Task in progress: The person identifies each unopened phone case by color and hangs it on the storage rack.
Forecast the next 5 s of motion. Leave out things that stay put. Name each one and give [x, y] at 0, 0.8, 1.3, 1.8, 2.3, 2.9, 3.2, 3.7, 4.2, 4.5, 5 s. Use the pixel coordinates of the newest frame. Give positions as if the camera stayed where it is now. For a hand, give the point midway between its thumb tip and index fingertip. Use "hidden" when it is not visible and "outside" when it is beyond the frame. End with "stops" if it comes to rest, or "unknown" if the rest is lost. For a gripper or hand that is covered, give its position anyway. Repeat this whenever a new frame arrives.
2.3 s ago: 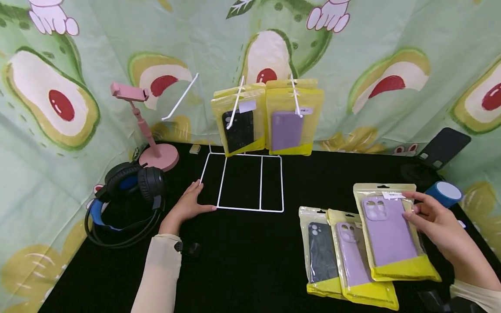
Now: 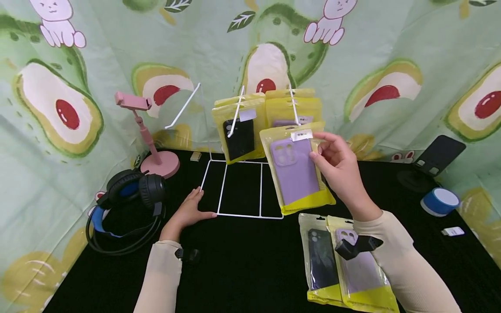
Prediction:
purple phone case in yellow pouch: [297, 169] [308, 171] [294, 149] [288, 139] stops
purple phone case in yellow pouch: [362, 267] [362, 267] [362, 267] [362, 267] [362, 267] [362, 267] [359, 263] [360, 246] [345, 202] [330, 193] [313, 176]
right hand: [312, 145] [317, 138] [309, 129] [330, 156] [349, 193] [366, 232] [362, 241] [365, 220] [360, 186] [348, 178] [334, 163]

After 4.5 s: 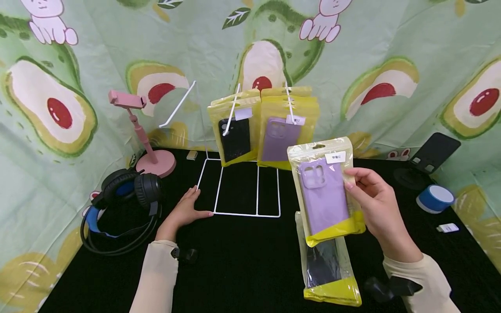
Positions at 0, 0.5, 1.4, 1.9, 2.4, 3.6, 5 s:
purple phone case in yellow pouch: [325, 192] [309, 175] [293, 152] [294, 145] stops
black phone case in yellow pouch: [324, 260] [324, 260] [324, 260] [324, 260] [324, 260] [324, 257] [253, 202]
right hand: [344, 176] [330, 162] [310, 146] [313, 159] [329, 191] [332, 234] [272, 179]

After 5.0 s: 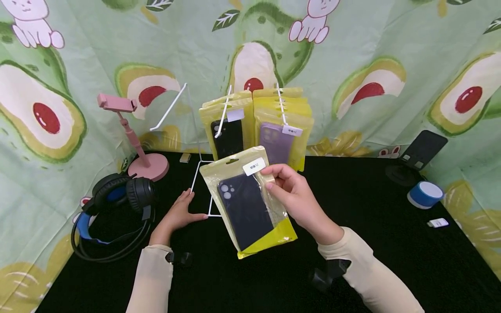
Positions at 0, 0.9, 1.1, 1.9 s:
black phone case in yellow pouch: [247, 203] [231, 169] [231, 159] [224, 142]
right hand: [265, 179] [250, 149] [250, 142] unknown

